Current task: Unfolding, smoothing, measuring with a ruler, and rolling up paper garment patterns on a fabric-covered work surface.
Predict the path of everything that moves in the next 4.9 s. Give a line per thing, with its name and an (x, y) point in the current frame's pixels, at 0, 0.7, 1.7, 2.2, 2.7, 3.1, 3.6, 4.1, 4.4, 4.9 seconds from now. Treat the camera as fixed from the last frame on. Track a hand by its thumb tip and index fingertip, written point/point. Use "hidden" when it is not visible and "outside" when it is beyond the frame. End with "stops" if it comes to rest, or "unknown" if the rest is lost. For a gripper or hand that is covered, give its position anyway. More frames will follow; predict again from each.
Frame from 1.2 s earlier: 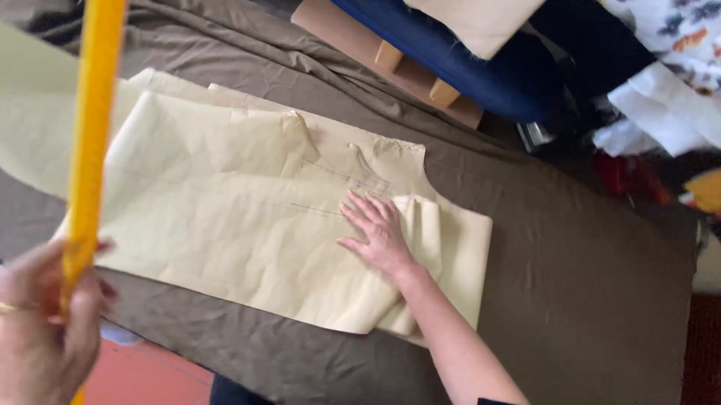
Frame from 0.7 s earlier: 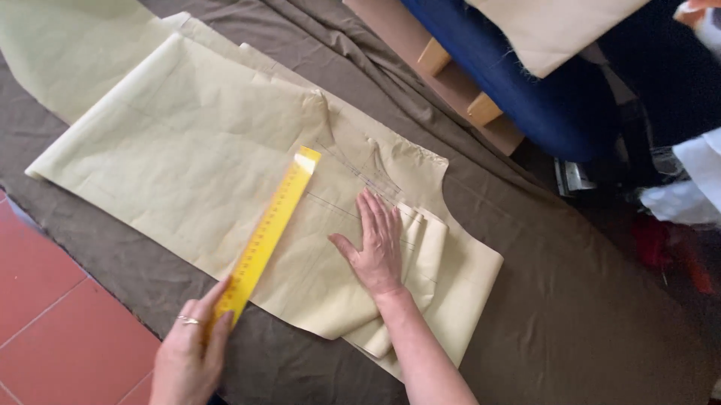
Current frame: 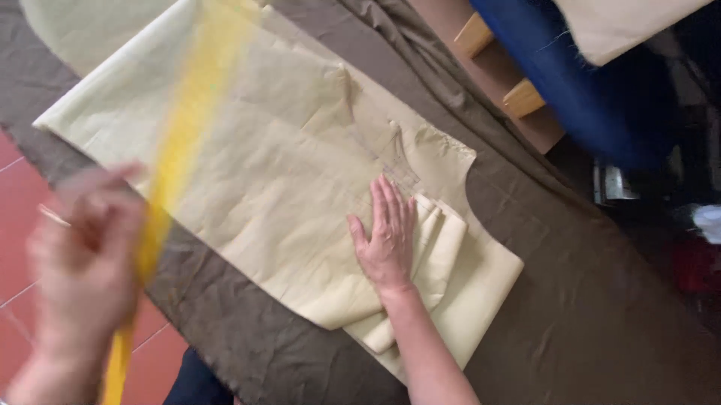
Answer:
yellow ruler: (171, 174) (134, 155) (288, 228) (302, 233) (301, 240) (302, 241) (298, 249) (299, 243) (300, 243) (296, 248)
left hand: (141, 208)/(136, 175) outside (247, 288)/(247, 260) (259, 289)/(264, 261) (265, 283)/(272, 262) (269, 288)/(271, 263) (262, 294)/(272, 268) stops
right hand: (349, 215)/(372, 181) (356, 216)/(374, 183) (332, 222)/(361, 177) (333, 222)/(362, 176) (333, 225)/(364, 180) stops

